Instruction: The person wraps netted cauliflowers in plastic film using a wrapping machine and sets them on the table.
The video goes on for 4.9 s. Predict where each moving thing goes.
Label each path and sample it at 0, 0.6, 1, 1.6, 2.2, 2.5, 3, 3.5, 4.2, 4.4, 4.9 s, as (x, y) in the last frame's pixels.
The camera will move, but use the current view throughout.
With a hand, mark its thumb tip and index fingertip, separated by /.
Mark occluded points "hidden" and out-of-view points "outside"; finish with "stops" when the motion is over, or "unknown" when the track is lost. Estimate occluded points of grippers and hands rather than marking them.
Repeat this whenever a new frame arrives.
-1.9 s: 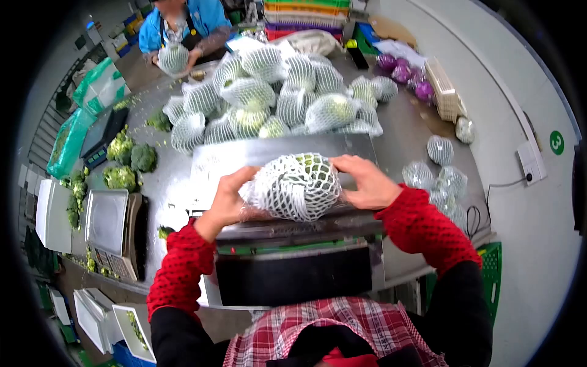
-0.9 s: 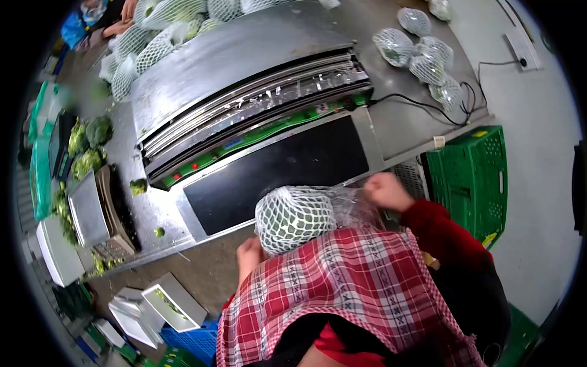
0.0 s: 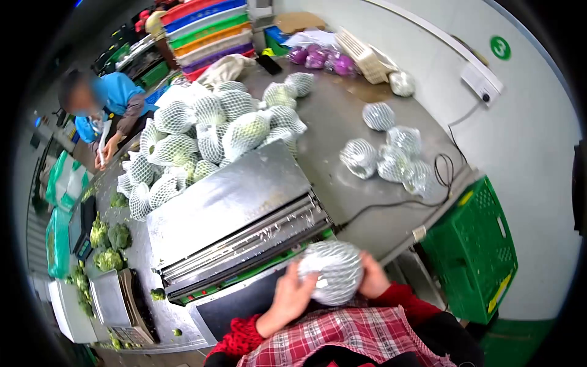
cauliflower in white foam net: (330, 272) (438, 137) stops
cauliflower in white foam net: (246, 134) (241, 139) (220, 172) (226, 202) (226, 202) (228, 203) (238, 289) (254, 300) (295, 290) (285, 305) (314, 325)
left hand: (313, 276)/(302, 260) (240, 163)/(235, 160) (186, 174)/(189, 171) (191, 268)/(183, 282) (124, 201)/(140, 216) (194, 216)/(200, 192) (235, 303)/(222, 282) (203, 335)/(214, 343) (267, 296)/(266, 295) (227, 317)/(238, 326) (307, 324)/(303, 314)
right hand: (364, 249)/(340, 249) (246, 145)/(228, 119) (237, 169)/(200, 150) (303, 213)/(323, 209) (300, 131)/(290, 147) (246, 183)/(237, 178) (271, 278)/(252, 266) (314, 264)/(312, 266) (342, 274)/(336, 267) (359, 266)/(356, 260) (314, 320)/(305, 315)

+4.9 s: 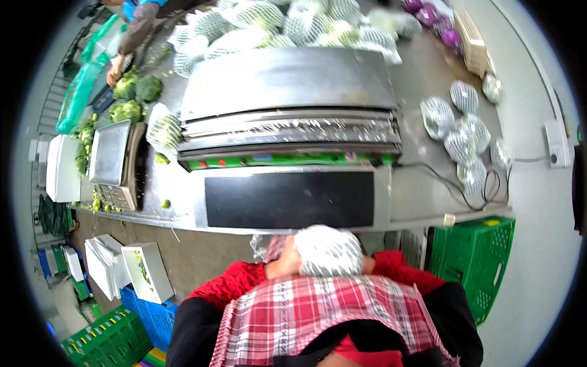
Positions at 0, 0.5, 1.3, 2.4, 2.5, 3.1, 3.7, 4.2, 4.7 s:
cauliflower in white foam net: (327, 251) (314, 239) (110, 154) (117, 145) (115, 147) (376, 136) (484, 107) stops
left hand: (319, 246)/(320, 234) (200, 317)/(184, 269) (106, 170)/(100, 176) (113, 152)/(92, 156) (113, 152)/(95, 157) (292, 173)/(276, 119) (319, 142)/(314, 115) (341, 85)/(338, 62) (319, 99)/(313, 76)
right hand: (323, 247)/(317, 236) (237, 222)/(231, 227) (210, 205)/(215, 209) (209, 215)/(212, 217) (211, 216)/(213, 216) (415, 126)/(401, 112) (390, 39)/(405, 49) (401, 39)/(401, 49) (393, 39)/(395, 44)

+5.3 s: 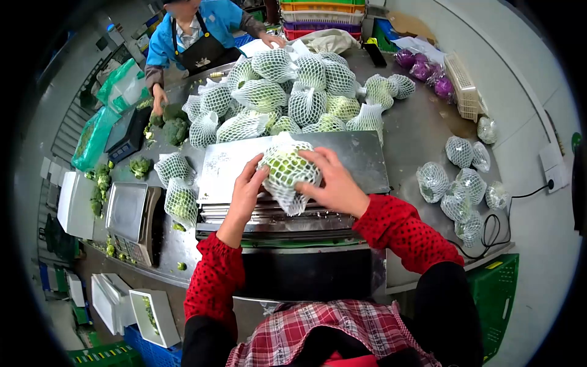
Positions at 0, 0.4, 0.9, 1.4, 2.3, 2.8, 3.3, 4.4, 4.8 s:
cauliflower in white foam net: (291, 171) (292, 170) (292, 170) (300, 161) (309, 275) (313, 317) (352, 282) (450, 174) (450, 174)
cauliflower in white foam net: (182, 203) (182, 203) (182, 203) (182, 203) (182, 203) (182, 203) (182, 203) (283, 171) (292, 160)
left hand: (265, 167)/(264, 157) (227, 217)/(230, 210) (237, 228)/(241, 223) (264, 168)/(264, 145) (257, 284)/(266, 291) (306, 312)/(309, 309) (312, 305)/(309, 285) (270, 139)/(274, 148) (243, 212)/(225, 220)
right hand: (298, 193)/(305, 152) (380, 213)/(373, 207) (374, 223)/(368, 218) (331, 155)/(326, 141) (357, 281)/(346, 281) (302, 307)/(301, 304) (366, 307)/(351, 289) (285, 172)/(296, 137) (377, 209)/(395, 219)

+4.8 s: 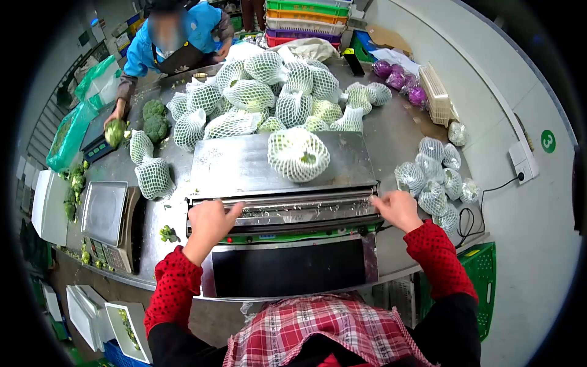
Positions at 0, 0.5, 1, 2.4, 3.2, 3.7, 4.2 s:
cauliflower in white foam net: (298, 154) (298, 154) (298, 154) (298, 310) (403, 237) (396, 89) (396, 89)
cauliflower in white foam net: (349, 122) (349, 122) (349, 122) (349, 122) (349, 122) (346, 126) (359, 99)
left hand: (240, 206)/(220, 215) (242, 207)/(236, 217) (257, 135)/(260, 139) (276, 308)/(274, 313) (378, 256)/(375, 222) (338, 125)/(326, 123) (345, 104)/(328, 84)
right hand: (370, 198)/(385, 208) (358, 202)/(369, 208) (331, 128)/(320, 129) (336, 301)/(338, 303) (441, 232)/(420, 216) (347, 141)/(355, 137) (370, 108)/(365, 125)

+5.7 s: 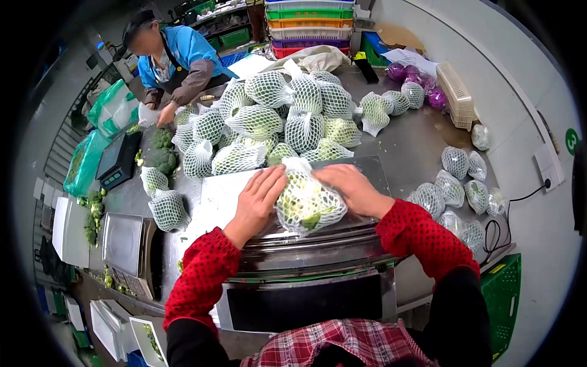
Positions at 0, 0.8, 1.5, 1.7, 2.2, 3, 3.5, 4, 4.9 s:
cauliflower in white foam net: (413, 95) (413, 95) (413, 95) (413, 95) (413, 95) (421, 109) (404, 121) stops
cauliflower in white foam net: (307, 197) (309, 304) (304, 363) (322, 328) (492, 216) stops
cauliflower in white foam net: (395, 103) (395, 103) (395, 103) (395, 103) (395, 103) (395, 103) (395, 103) (411, 108) (307, 201)
left hand: (271, 198)/(286, 177) (248, 334)/(259, 344) (290, 360)/(311, 341) (295, 331)/(330, 324) (386, 175)/(379, 150) (378, 165)/(363, 151) (380, 163)/(361, 155) (379, 162)/(359, 154) (285, 198)/(279, 196)
right hand: (331, 193)/(316, 174) (368, 298)/(361, 300) outside/(285, 363) (374, 332)/(353, 326) (476, 201)/(454, 191) (423, 82)/(430, 87) (409, 108)/(407, 86) (408, 104)/(416, 93) (324, 216)/(335, 178)

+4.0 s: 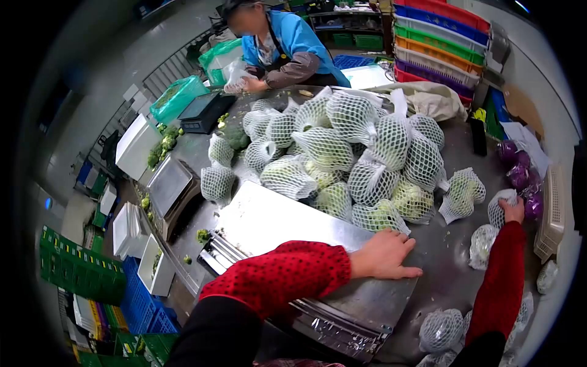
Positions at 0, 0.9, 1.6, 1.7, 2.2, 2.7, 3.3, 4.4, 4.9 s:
cauliflower in white foam net: (503, 208) (299, 273) (292, 264) (292, 264) (292, 264) (287, 274) (261, 352) outside (509, 358)
left hand: (417, 272)/(405, 247) (278, 258)/(287, 246) (240, 280)/(226, 275) (247, 278)/(240, 277) (246, 199)/(255, 204) (266, 271)/(272, 248) (221, 342)/(226, 348) outside outside
right hand: (503, 202)/(516, 193) (292, 304)/(325, 281) (343, 345)/(359, 356) (342, 341)/(355, 348) (364, 274)/(352, 269) (314, 303)/(312, 272) outside outside (467, 257)/(482, 247)

